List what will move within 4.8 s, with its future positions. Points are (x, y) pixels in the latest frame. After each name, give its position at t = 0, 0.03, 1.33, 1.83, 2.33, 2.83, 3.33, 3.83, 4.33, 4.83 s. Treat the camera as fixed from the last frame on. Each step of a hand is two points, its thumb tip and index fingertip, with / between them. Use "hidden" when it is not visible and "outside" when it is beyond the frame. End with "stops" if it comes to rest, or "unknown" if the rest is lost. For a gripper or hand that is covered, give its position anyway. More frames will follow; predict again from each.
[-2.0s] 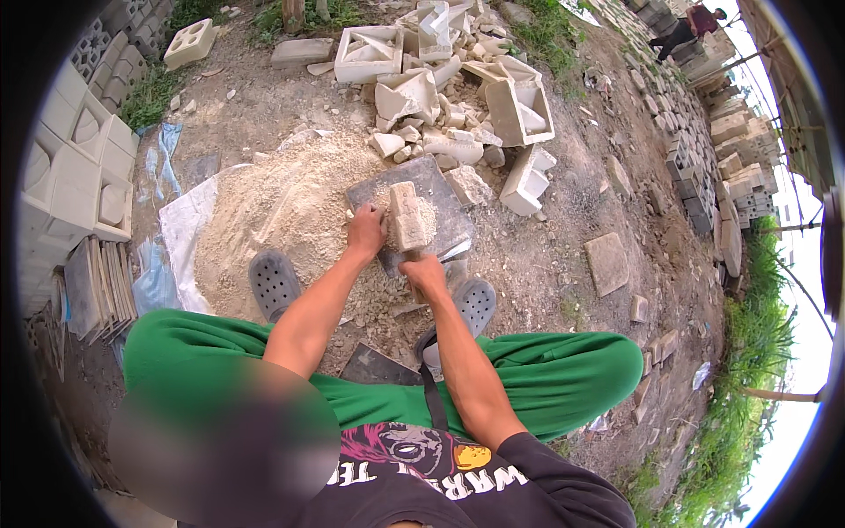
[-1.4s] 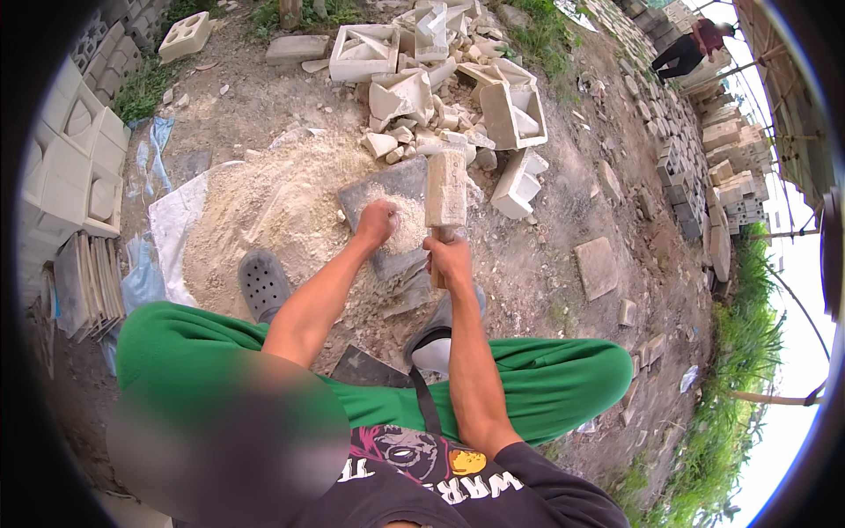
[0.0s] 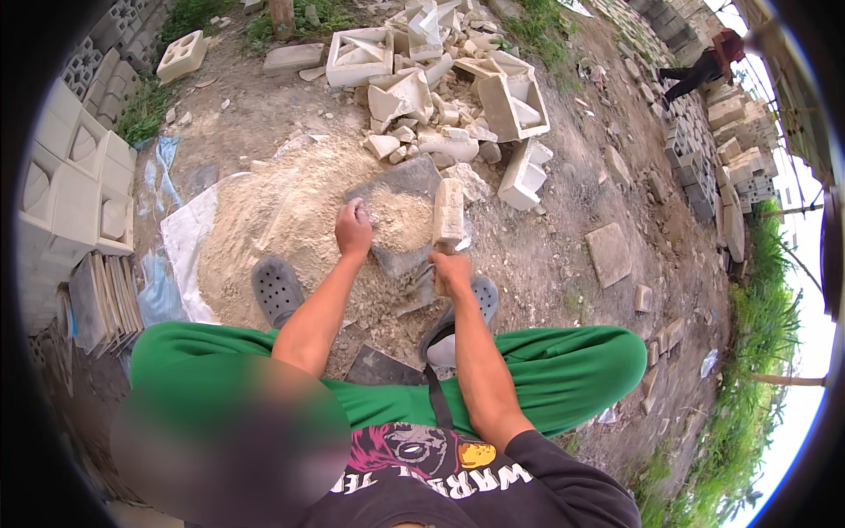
wooden mallet: (449, 213) (450, 212) (436, 180) (421, 195) (412, 207) (417, 210) (417, 213) (412, 209) (414, 213) (434, 186)
left hand: (361, 209)/(362, 201) (359, 209)/(359, 201) (390, 213)/(388, 212) (385, 221)/(382, 218) (392, 221)/(389, 216) (387, 221)/(388, 210) (393, 222)/(395, 220) (389, 216)/(389, 212) (393, 238)/(390, 235) (389, 216)/(389, 215)
right hand: (433, 257)/(435, 266) (432, 257)/(435, 266) (417, 232)/(421, 239) (413, 245)/(418, 253) (412, 258)/(420, 264) (413, 260)/(417, 266) (412, 260)/(418, 267) (407, 253)/(414, 259) (413, 255)/(420, 261) (426, 240)/(430, 248)

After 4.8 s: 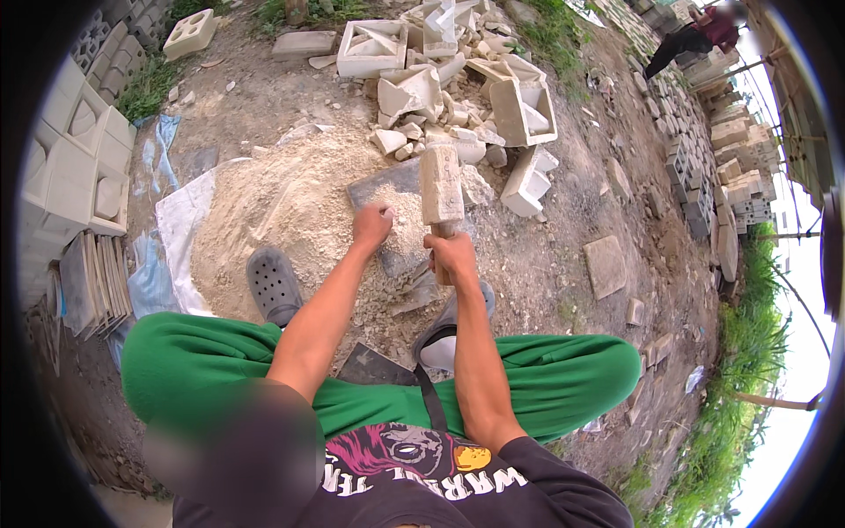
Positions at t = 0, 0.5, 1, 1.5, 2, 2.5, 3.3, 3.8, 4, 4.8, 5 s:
wooden mallet: (441, 186) (416, 208) (412, 209) (415, 212) (459, 177) (428, 202) (429, 194) (425, 200) (414, 215) (414, 214) (407, 213)
left hand: (391, 213)/(391, 211) (351, 219)/(347, 208) (347, 223)/(347, 221) (347, 221)/(344, 221) (385, 205)/(382, 198) (388, 220)/(391, 206) (390, 216)/(391, 212) (388, 217)/(388, 213) (385, 215)/(385, 212) (387, 226)/(386, 221) (381, 227)/(379, 223)
right hand: (428, 241)/(432, 249) (410, 259)/(416, 266) (406, 260)/(413, 265) (412, 261)/(419, 268) (435, 233)/(437, 239) (418, 254)/(425, 260) (414, 246)/(419, 254) (409, 252)/(415, 259) (407, 259)/(413, 266) (412, 259)/(418, 266) (404, 259)/(411, 265)

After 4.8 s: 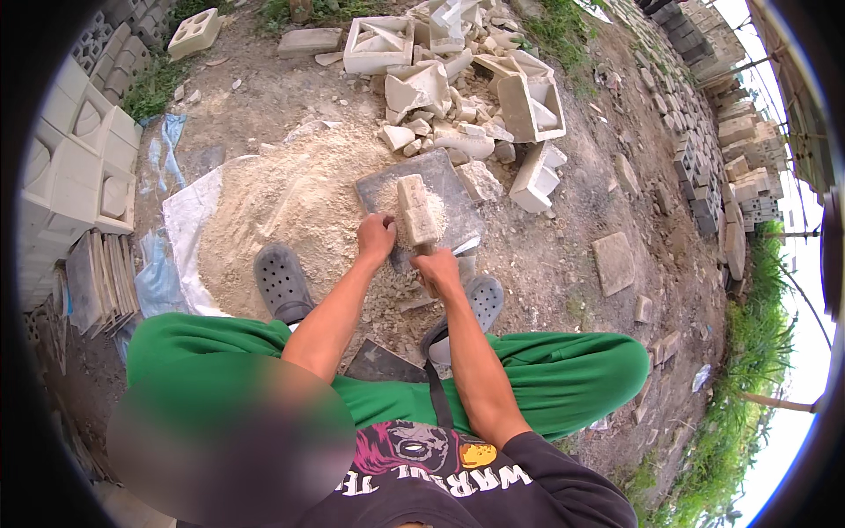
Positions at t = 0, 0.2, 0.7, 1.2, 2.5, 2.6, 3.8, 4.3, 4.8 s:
wooden mallet: (417, 211) (410, 210) (455, 208) (455, 210) (447, 185) (447, 183) (451, 230) (439, 203) (423, 215)
left hand: (391, 224)/(389, 219) (384, 225)/(382, 221) (393, 235)/(391, 229) (397, 207)/(401, 198) (395, 204)/(395, 196) (389, 204)/(390, 195) (403, 216)/(405, 210) (389, 207)/(388, 202) (392, 225)/(391, 223)
right hand: (416, 256)/(422, 263) (408, 256)/(415, 262) (441, 256)/(446, 264) (437, 256)/(441, 265) (429, 241)/(434, 247) (427, 236)/(432, 242) (433, 272)/(436, 279) (423, 253)/(426, 259) (415, 261)/(421, 266)

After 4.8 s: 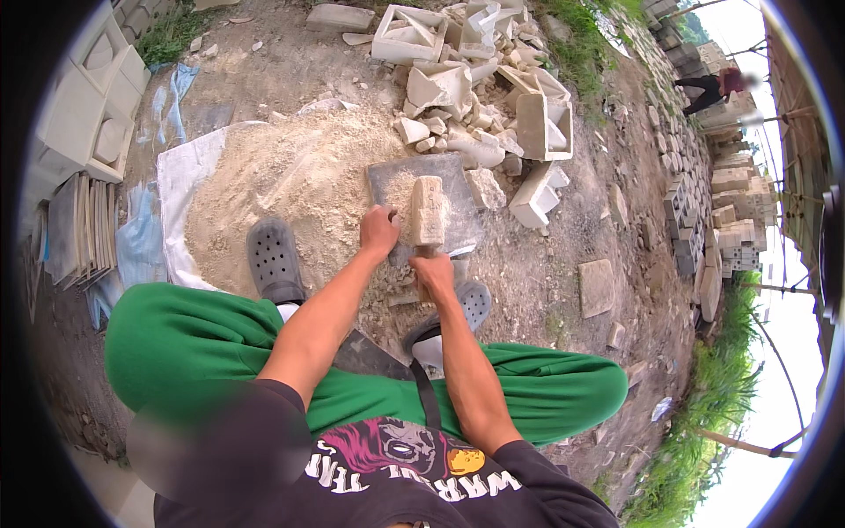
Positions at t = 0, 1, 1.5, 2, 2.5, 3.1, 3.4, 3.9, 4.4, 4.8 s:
wooden mallet: (428, 213) (427, 210) (472, 194) (500, 236) (434, 192) (368, 204) (365, 203) (385, 200) (418, 195) (435, 217)
square gray slab: (421, 209) (421, 209) (422, 208) (416, 203) (354, 174) (314, 168) (313, 161) (328, 167) (365, 174) (418, 210)
left hand: (396, 216)/(394, 214) (382, 204)/(381, 195) (382, 220)/(379, 233) (375, 210)/(378, 220) (308, 198)/(317, 207) (272, 198)/(278, 198) (278, 194)/(283, 193) (285, 197)/(287, 198) (329, 193)/(302, 188) (376, 234)/(349, 213)
right hand: (413, 257)/(418, 263) (412, 259)/(416, 267) (454, 252)/(458, 259) (464, 282)/(467, 287) (412, 250)/(417, 254) (356, 265)/(364, 258) (356, 265)/(366, 253) (361, 259)/(368, 252) (394, 247)/(399, 251) (411, 260)/(417, 270)

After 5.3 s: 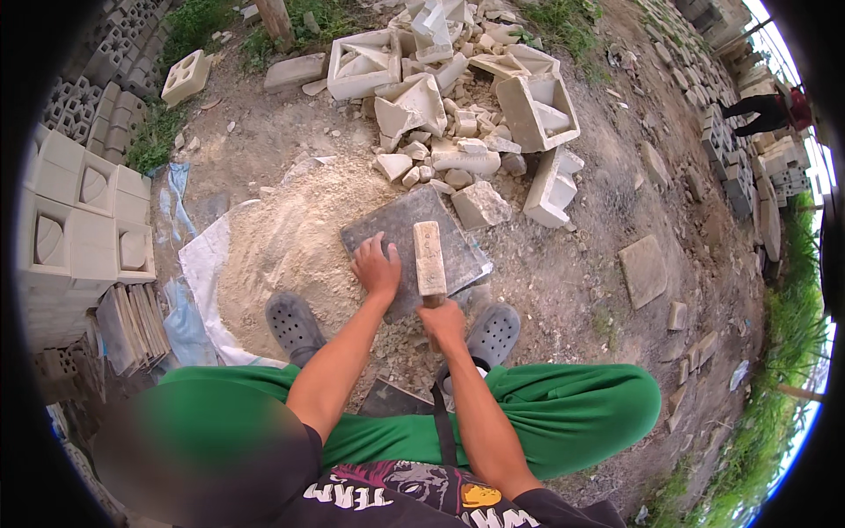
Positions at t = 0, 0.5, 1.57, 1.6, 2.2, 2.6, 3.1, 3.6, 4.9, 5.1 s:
wooden mallet: (429, 259) (424, 279) (424, 274) (425, 273) (440, 249) (442, 237) (437, 243) (424, 247) (421, 235) (404, 250)
small cream concrete chunk: (387, 143) (385, 148) (366, 144) (368, 144) (398, 260) (395, 258) (398, 255) (394, 259) (382, 256) (378, 252)
left hand: (395, 246)/(383, 231) (397, 151)/(374, 146) (366, 158)/(356, 140) (368, 161)/(359, 144) (394, 267)/(402, 236) (393, 257)/(386, 245) (394, 251)/(391, 252) (393, 254)/(386, 247) (382, 261)/(378, 242) (382, 260)/(380, 241)
right hand: (422, 304)/(433, 310) (416, 315)/(427, 319) (415, 311)/(424, 317) (415, 311)/(425, 316) (423, 295)/(429, 297) (427, 287)/(434, 288) (421, 293)/(426, 296) (414, 296)/(422, 297) (411, 287)/(417, 288) (405, 294)/(414, 297)

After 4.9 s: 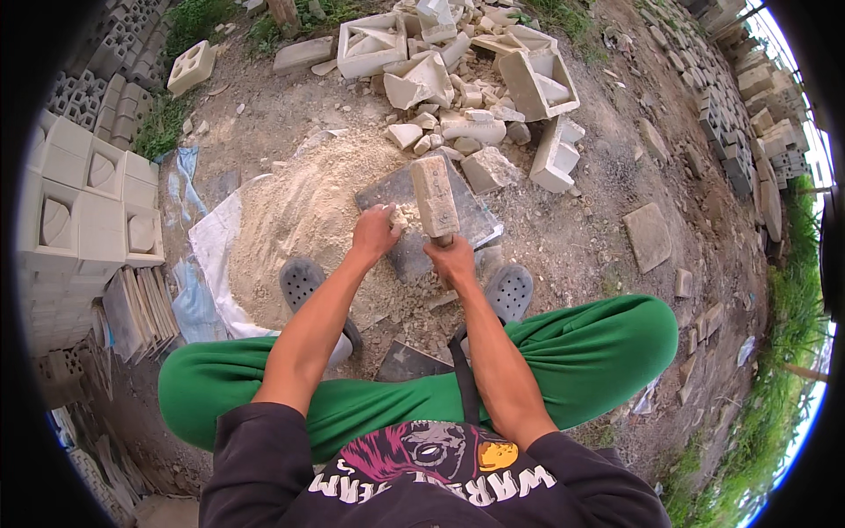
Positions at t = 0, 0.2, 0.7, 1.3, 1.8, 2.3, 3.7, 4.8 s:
wooden mallet: (434, 198) (417, 214) (467, 198) (425, 194) (422, 190) (426, 208) (455, 180) (429, 198)
right hand: (426, 249)/(432, 251) (419, 257)/(428, 261) (451, 243)/(461, 249) (425, 246)/(432, 248) (424, 242)/(434, 247) (429, 253)/(438, 258) (455, 230)/(465, 236) (435, 244)/(444, 248)

